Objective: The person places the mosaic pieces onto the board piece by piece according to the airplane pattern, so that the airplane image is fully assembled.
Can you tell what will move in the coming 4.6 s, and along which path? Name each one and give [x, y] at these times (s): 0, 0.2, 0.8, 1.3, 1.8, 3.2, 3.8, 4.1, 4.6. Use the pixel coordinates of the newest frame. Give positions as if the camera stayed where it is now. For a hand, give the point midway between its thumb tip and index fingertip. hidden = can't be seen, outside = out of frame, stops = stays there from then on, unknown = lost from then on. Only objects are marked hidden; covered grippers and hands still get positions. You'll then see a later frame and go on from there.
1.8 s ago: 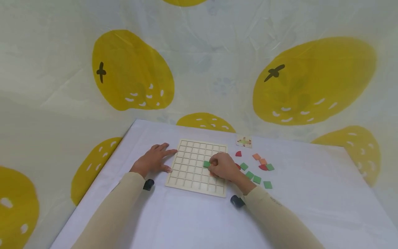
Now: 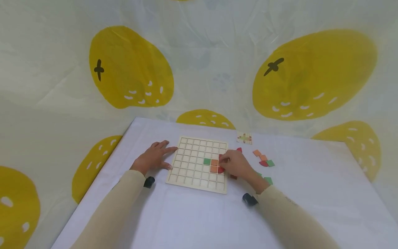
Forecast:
green square tile: [269, 181] [269, 181] [269, 181] [269, 181] [265, 179] [243, 175] [233, 175] [229, 174] [224, 172]
right hand: [222, 165] [232, 167] [266, 174] [274, 181] [271, 181] [248, 178] [239, 178] [235, 178] [228, 176]

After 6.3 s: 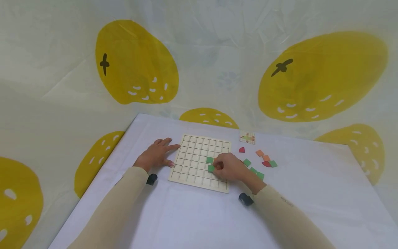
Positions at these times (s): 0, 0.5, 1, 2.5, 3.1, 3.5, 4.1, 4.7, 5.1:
green square tile: [260, 176] [260, 176] [260, 176] [260, 176] [260, 176] [260, 176] [261, 176] [255, 176] [248, 174]
right hand: [217, 172] [215, 170] [214, 169] [223, 167] [252, 169] [264, 175] [265, 179] [259, 178] [253, 177]

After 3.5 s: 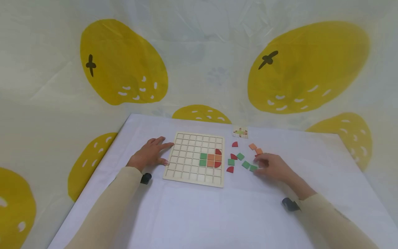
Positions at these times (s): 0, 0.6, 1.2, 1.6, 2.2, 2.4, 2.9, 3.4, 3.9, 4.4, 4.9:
green square tile: [253, 168] [253, 169] [247, 170] [241, 168] [226, 165] [221, 164] [208, 159] [202, 157] [198, 157] stops
right hand: [257, 168] [258, 172] [253, 172] [246, 171] [230, 169] [225, 167] [213, 162] [207, 160] [203, 160] stops

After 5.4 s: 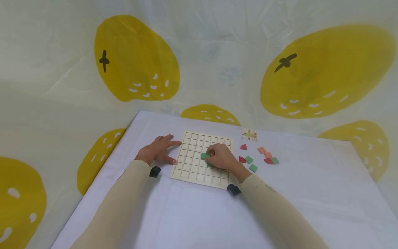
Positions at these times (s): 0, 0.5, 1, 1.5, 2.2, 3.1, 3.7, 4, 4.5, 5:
green square tile: [254, 168] [254, 168] [254, 168] [254, 168] [254, 168] [246, 167] [233, 162] [223, 159] [211, 157] [206, 156]
right hand: [209, 158] [209, 158] [209, 158] [225, 156] [259, 169] [253, 168] [238, 164] [229, 162] [216, 159] [208, 157]

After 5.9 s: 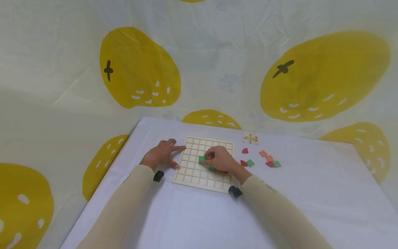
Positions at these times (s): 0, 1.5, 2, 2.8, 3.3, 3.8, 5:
right hand: [206, 161] [205, 162] [205, 161] [204, 161] [203, 160] [206, 157] [254, 159]

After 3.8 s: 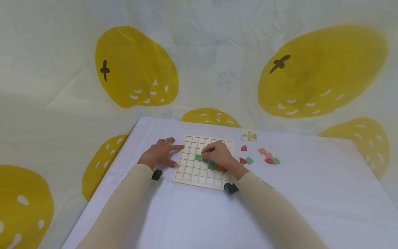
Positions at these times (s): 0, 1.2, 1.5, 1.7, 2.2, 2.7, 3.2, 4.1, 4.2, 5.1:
green square tile: [249, 160] [249, 160] [250, 159] [250, 159] [249, 159] [248, 158] [248, 158] [236, 160] [234, 161] [227, 163]
right hand: [205, 155] [253, 157] [255, 158] [254, 159] [254, 160] [253, 160] [254, 160] [241, 164] [239, 163] [231, 166]

